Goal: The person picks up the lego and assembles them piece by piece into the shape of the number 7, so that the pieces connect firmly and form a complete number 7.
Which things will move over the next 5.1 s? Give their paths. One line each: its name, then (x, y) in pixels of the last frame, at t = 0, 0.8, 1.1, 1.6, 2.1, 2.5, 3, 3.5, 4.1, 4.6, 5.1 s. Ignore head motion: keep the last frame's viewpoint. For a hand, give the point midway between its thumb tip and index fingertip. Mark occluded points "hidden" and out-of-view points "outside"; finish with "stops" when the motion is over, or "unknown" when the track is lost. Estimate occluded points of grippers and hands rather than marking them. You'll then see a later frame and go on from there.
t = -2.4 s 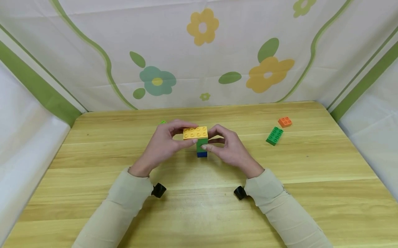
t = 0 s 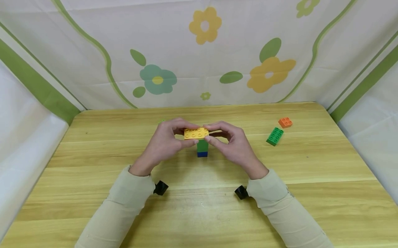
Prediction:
yellow flat 2x4 lego plate: (197, 134) (202, 129) (204, 128) stops
green and blue lego tower: (203, 148) (207, 145) stops
lime green 2x2 lego plate: (163, 122) (163, 122) (163, 122) (163, 122) (163, 122) (163, 122) (165, 124) (167, 125) (170, 125) (184, 123) (190, 126)
left hand: (199, 136) (204, 131) (206, 130) (187, 126) (162, 127) (161, 124) (163, 123) (166, 123) (169, 125) (180, 122) (185, 127)
right hand: (205, 135) (211, 134) stops

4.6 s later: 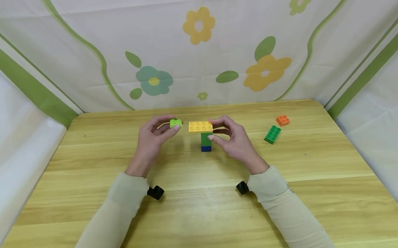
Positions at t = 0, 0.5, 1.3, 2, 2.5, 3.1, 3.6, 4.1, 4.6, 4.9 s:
lime green 2x2 lego plate: (176, 123) (182, 127) stops
left hand: (176, 122) (182, 127) (183, 127) (185, 127) (187, 128) stops

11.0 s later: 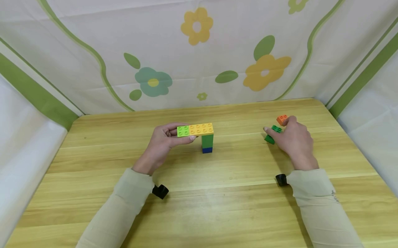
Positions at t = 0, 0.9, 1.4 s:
dark green 2x4 lego brick: (272, 134) (264, 137) (260, 137)
right hand: (276, 127) (264, 134) (263, 137)

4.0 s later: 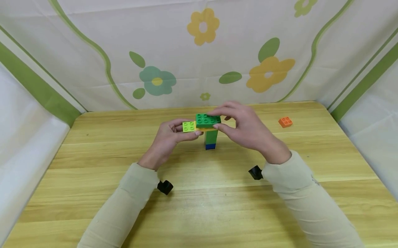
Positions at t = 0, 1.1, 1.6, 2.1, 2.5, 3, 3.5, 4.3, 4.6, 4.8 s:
dark green 2x4 lego brick: (208, 121) (194, 123) stops
right hand: (212, 122) (197, 123) (196, 124) (197, 126) (197, 126) stops

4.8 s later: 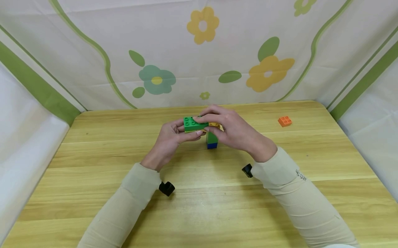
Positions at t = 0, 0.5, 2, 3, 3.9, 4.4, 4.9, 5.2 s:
right hand: (200, 127) (200, 127) (202, 125) (203, 124) (208, 122) (213, 124) stops

